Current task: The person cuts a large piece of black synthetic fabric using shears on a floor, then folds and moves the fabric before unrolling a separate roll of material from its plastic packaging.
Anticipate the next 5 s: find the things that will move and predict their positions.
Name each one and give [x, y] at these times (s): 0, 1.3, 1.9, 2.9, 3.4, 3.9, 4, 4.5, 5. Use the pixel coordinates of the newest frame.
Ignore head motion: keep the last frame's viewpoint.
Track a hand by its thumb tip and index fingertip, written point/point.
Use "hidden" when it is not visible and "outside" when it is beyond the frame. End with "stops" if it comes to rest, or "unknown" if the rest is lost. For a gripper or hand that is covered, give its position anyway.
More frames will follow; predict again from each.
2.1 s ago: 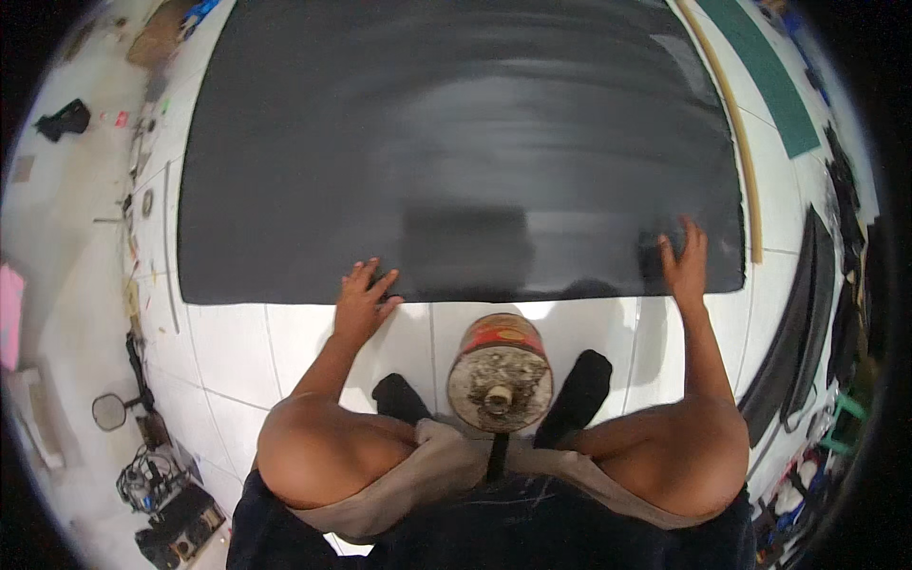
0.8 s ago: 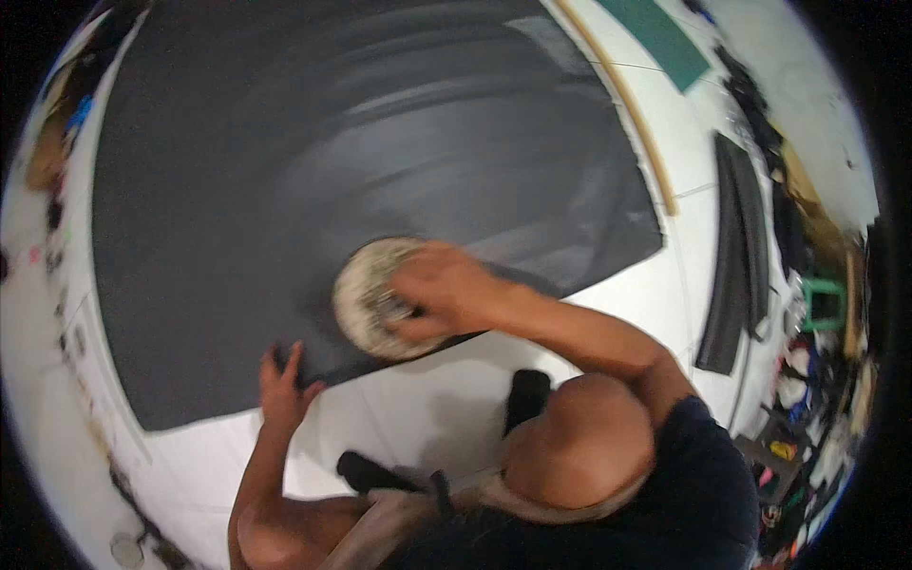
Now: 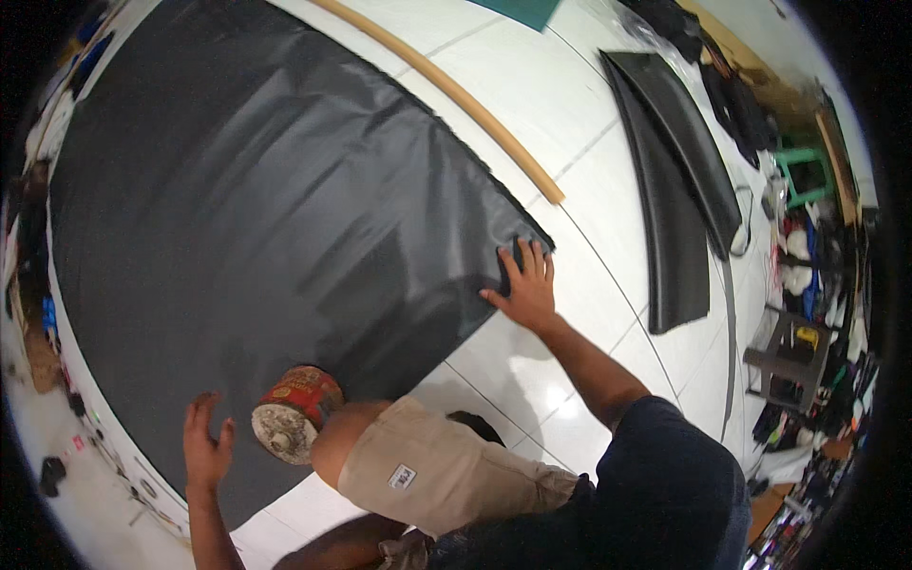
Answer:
large black synthetic fabric sheet: [264, 235] [297, 141] [307, 166] [297, 163] stops
left hand: [226, 422]/[214, 397] [431, 240]/[433, 199] [461, 240]/[459, 216] [492, 242]/[484, 245] [492, 240]/[485, 241] [485, 239]/[473, 243] [487, 239]/[476, 243] [490, 240]/[482, 242] [494, 238]/[488, 239]
right hand: [487, 291]/[505, 249] [523, 264]/[543, 262] [526, 254]/[540, 248] [494, 265]/[509, 263] [520, 247]/[515, 249] [497, 265]/[510, 261] [500, 262]/[511, 265] [501, 264]/[517, 243] [513, 257]/[518, 254]

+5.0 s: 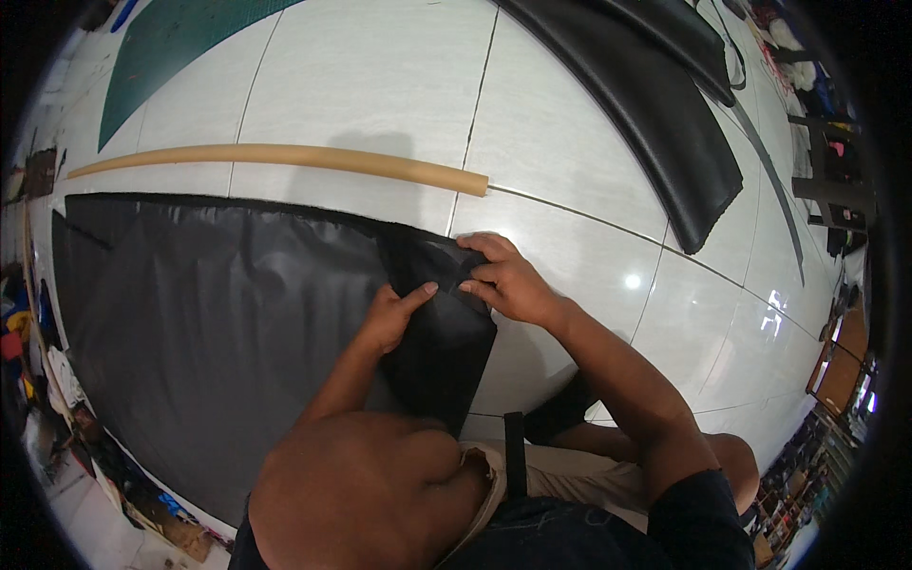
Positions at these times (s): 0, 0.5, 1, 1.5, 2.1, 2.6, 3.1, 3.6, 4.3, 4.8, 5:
right hand: [468, 290]/[473, 279] [457, 311]/[470, 290] [464, 286]/[473, 251] [464, 295]/[476, 279] [463, 303]/[466, 291] [455, 319]/[466, 288] [464, 287]/[470, 254] [469, 291]/[478, 269] [468, 292]/[472, 275] [460, 300]/[473, 292] [468, 288]/[477, 278]

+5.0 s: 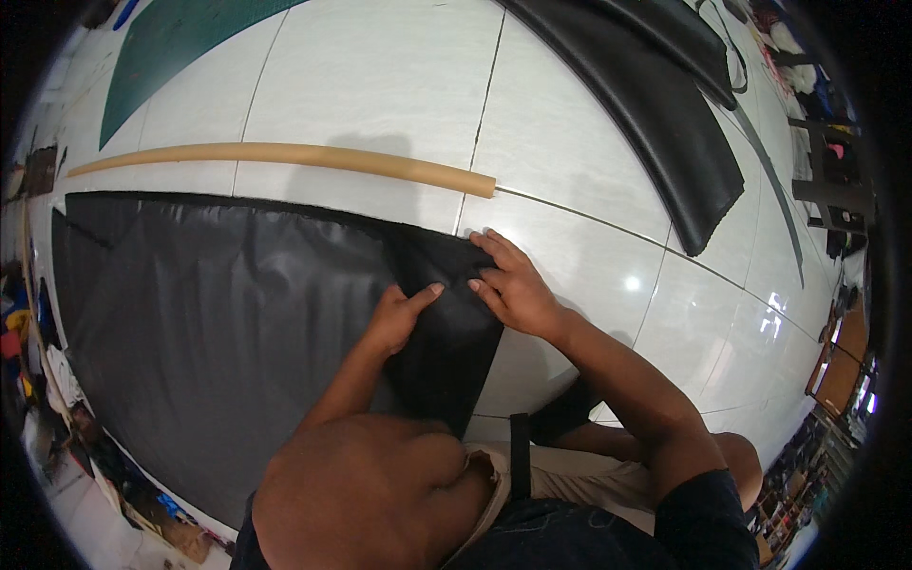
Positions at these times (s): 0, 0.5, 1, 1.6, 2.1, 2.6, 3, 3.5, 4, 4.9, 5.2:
right hand: [474, 290]/[482, 280] [467, 304]/[482, 295] [461, 316]/[468, 286] [458, 319]/[465, 283] [475, 292]/[479, 273] [465, 304]/[477, 294] [457, 300]/[467, 269] [474, 288]/[478, 275] [461, 308]/[471, 290] [473, 285]/[479, 274] [454, 320]/[463, 286]

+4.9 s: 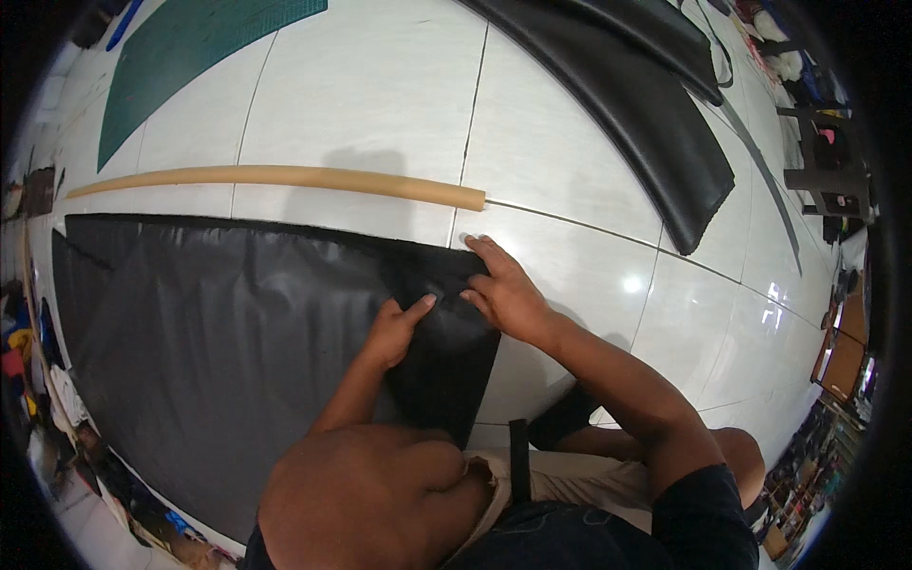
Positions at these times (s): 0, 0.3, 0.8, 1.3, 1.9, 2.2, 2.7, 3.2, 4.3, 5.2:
right hand: [468, 296]/[474, 285] [451, 332]/[458, 298] [474, 284]/[479, 269] [456, 320]/[465, 305] [451, 326]/[453, 301] [463, 305]/[473, 296] [458, 324]/[463, 299] [453, 314]/[456, 281] [457, 311]/[465, 301] [465, 298]/[474, 291]

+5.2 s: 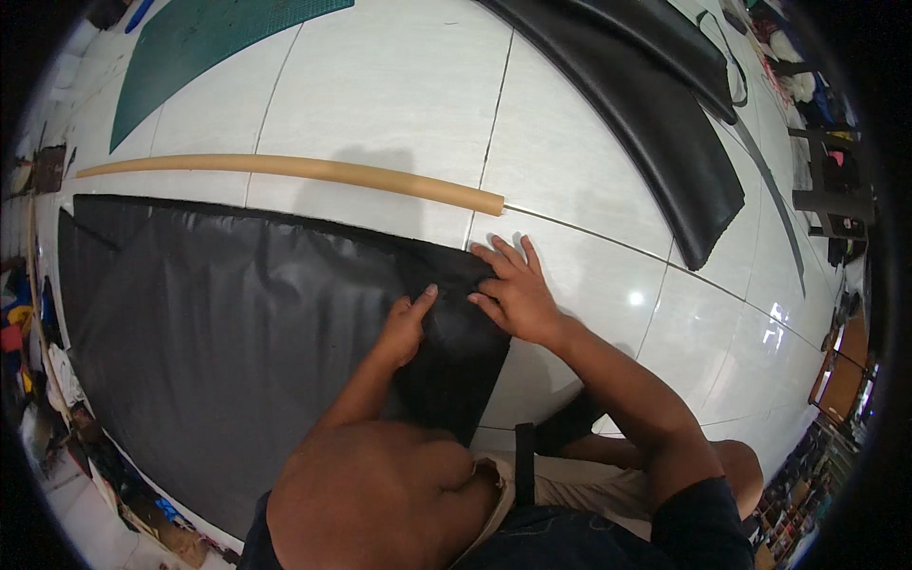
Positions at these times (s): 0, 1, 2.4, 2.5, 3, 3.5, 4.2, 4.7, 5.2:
large black synthetic fabric sheet: [242, 335] [244, 331] [140, 380] stops
left hand: [434, 287]/[436, 300] [442, 303]/[426, 262] [100, 423]/[115, 412] [92, 431]/[106, 415] [73, 320]/[128, 352] unknown
right hand: [477, 300]/[487, 294] [532, 291]/[534, 272] unknown

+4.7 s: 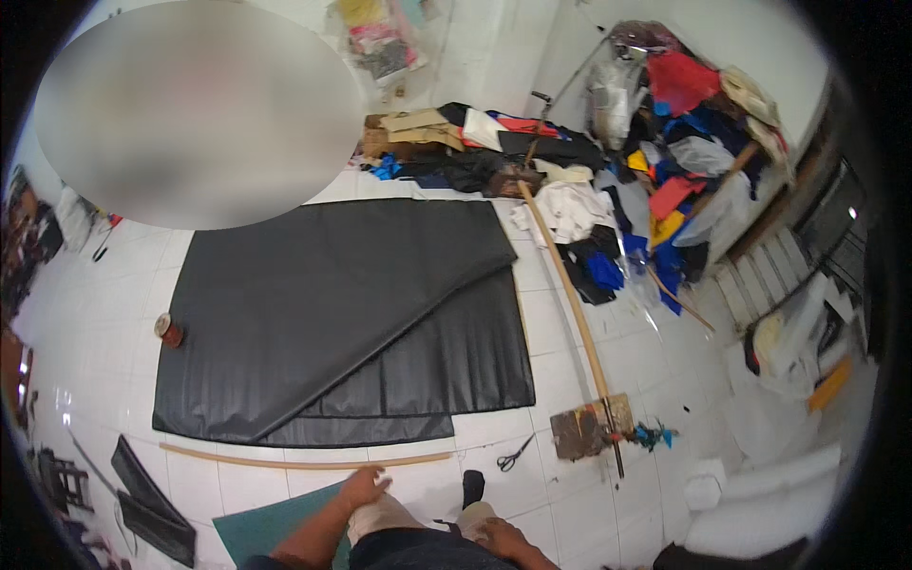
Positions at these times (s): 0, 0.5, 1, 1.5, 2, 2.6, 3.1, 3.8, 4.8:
large black synthetic fabric sheet: [342, 321] [342, 321] [379, 335] [381, 338] [365, 345] [370, 354] [399, 358] [386, 353] [361, 374]
long brown cardboard tube: [306, 465] [306, 465] [306, 465] [306, 465] [306, 465] [306, 465] [306, 465] [306, 465] [339, 442]
left hand: [393, 484]/[385, 474] outside [400, 496]/[390, 482] [415, 472]/[408, 455] [420, 464]/[411, 446] [328, 436]/[320, 431] [351, 439]/[335, 430] [365, 446]/[346, 433] [330, 449]/[323, 449]
right hand: [478, 539]/[480, 531] [514, 568]/outside [470, 414]/[462, 406] [491, 409]/[489, 400] [476, 402]/[475, 400] [495, 409]/[494, 403] [507, 426]/[503, 419] [510, 419]/[508, 414] [391, 455]/[383, 443]

